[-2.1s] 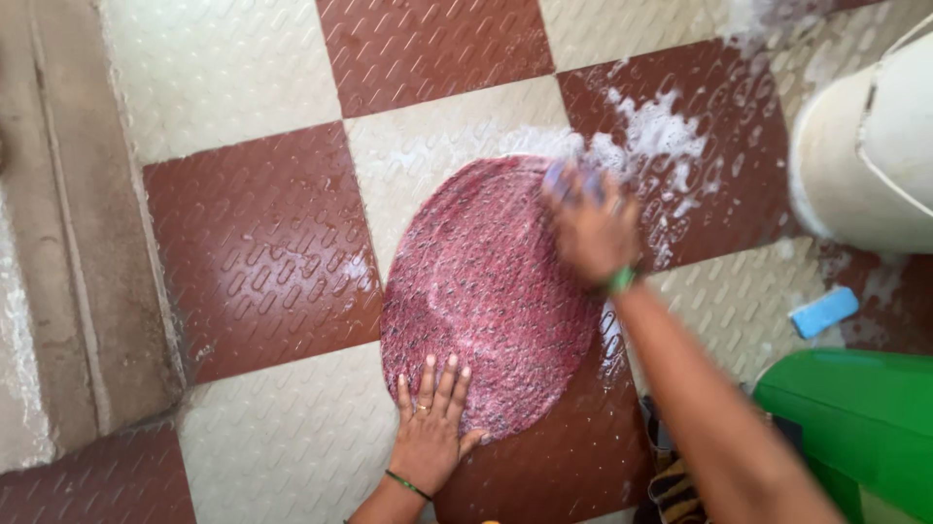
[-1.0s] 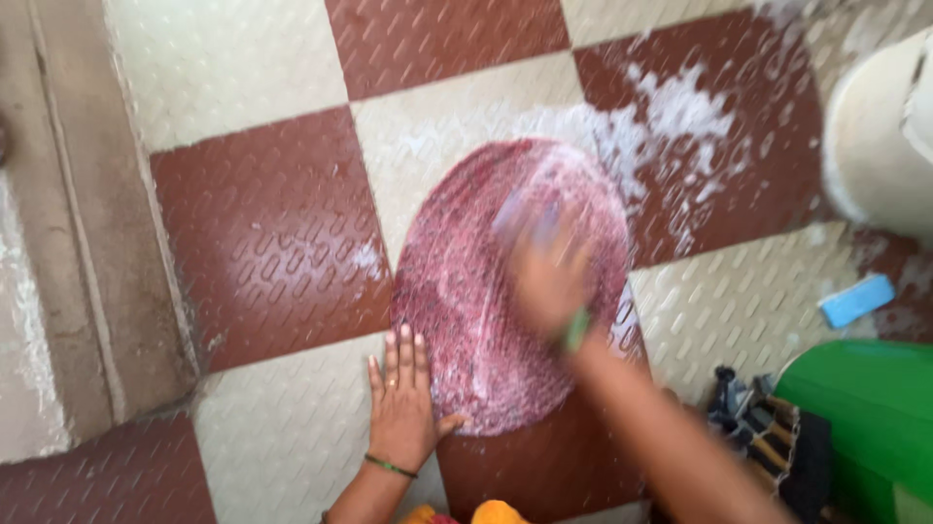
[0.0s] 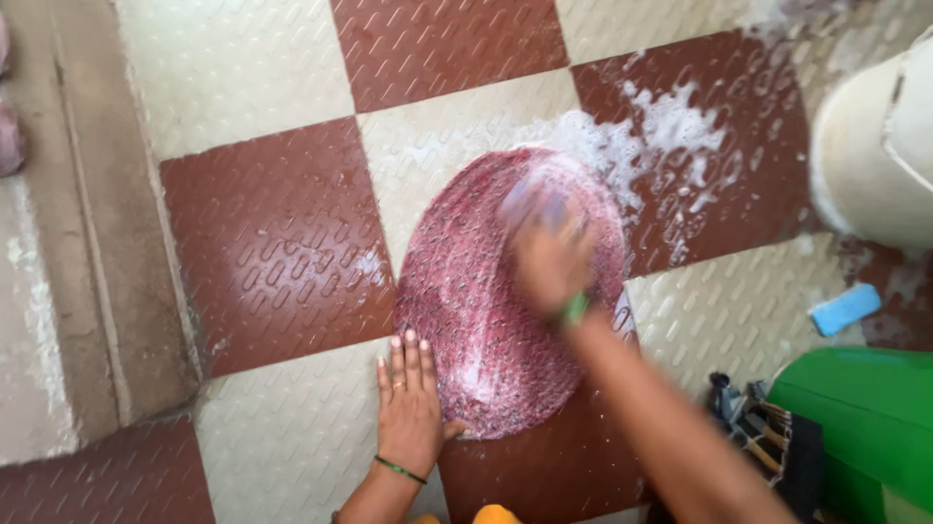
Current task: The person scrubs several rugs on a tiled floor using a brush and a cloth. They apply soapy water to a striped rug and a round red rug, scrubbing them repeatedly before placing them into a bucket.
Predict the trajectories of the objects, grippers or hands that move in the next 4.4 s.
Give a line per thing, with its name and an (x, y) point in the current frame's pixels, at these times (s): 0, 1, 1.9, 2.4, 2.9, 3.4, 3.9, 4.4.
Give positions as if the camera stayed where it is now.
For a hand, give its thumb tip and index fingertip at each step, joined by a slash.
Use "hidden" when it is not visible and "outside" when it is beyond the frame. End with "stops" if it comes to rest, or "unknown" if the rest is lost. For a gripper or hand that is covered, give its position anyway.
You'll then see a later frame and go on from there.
oval purple and blue scrub brush: (535, 207) (515, 225) (430, 239) (454, 234) (495, 285) (538, 286) (561, 266) (583, 214)
right hand: (521, 267)/(522, 222) (523, 262)/(529, 247) (448, 252)/(450, 241) (466, 256)/(466, 234) (515, 306)/(511, 272) (553, 317)/(548, 282) (553, 300)/(554, 258) (580, 257)/(562, 215)

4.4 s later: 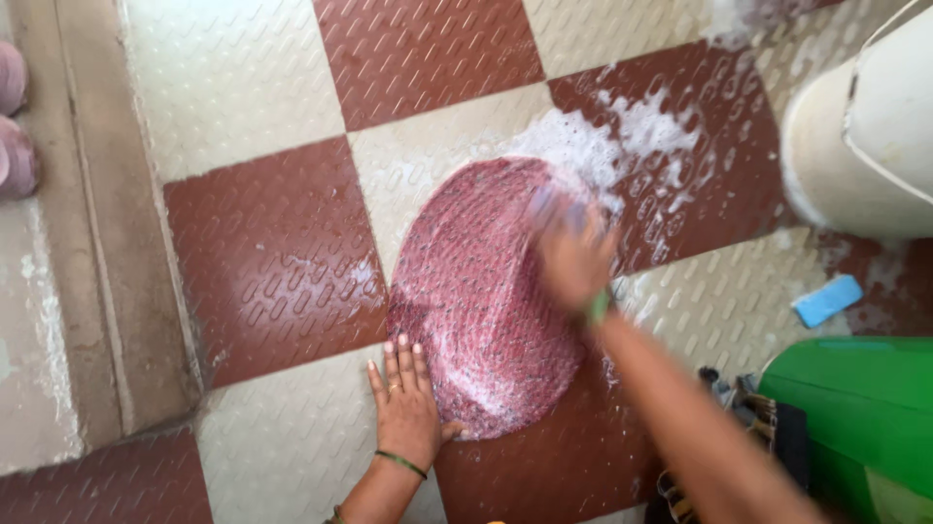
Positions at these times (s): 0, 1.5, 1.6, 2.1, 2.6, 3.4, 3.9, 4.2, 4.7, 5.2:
oval purple and blue scrub brush: (558, 213) (556, 146) (511, 234) (516, 224) (524, 193) (484, 263) (505, 178) (465, 309) (719, 240) (792, 330)
left hand: (464, 428)/(414, 345) (462, 419)/(417, 339) (461, 420)/(415, 340) (458, 426)/(416, 347) (458, 429)/(415, 350) (458, 434)/(419, 355) (464, 444)/(419, 361) (466, 430)/(422, 345) (471, 418)/(431, 336) (467, 397)/(452, 330)
right hand: (558, 253)/(539, 215) (531, 201)/(527, 162) (506, 271)/(515, 229) (512, 282)/(497, 245) (521, 243)/(509, 207) (507, 306)/(473, 268) (509, 221)/(483, 185) (476, 335)/(464, 305) (677, 262)/(705, 217) outside

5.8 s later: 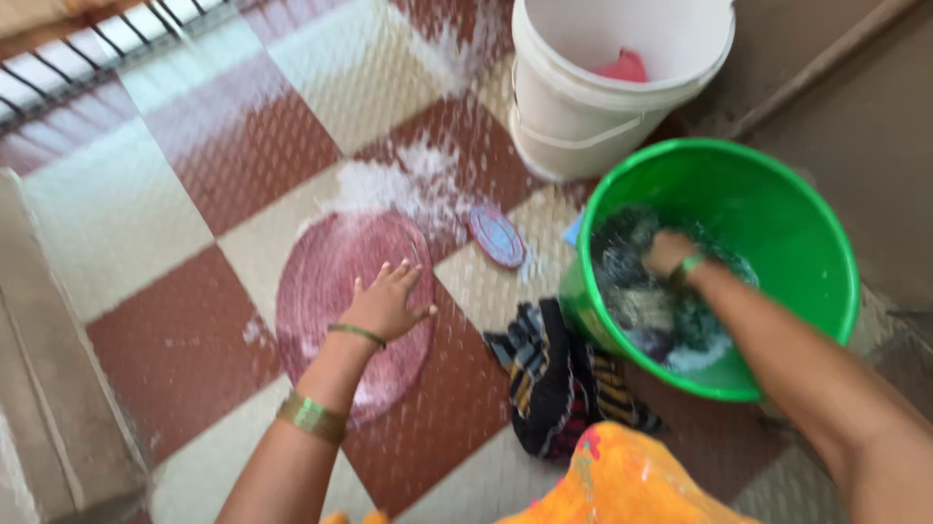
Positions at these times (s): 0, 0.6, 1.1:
left hand: (431, 313)/(415, 266) (423, 264)/(435, 274) (412, 270)/(387, 246)
right hand: (658, 250)/(664, 243) (456, 237)/(431, 244) (685, 227)/(681, 236)

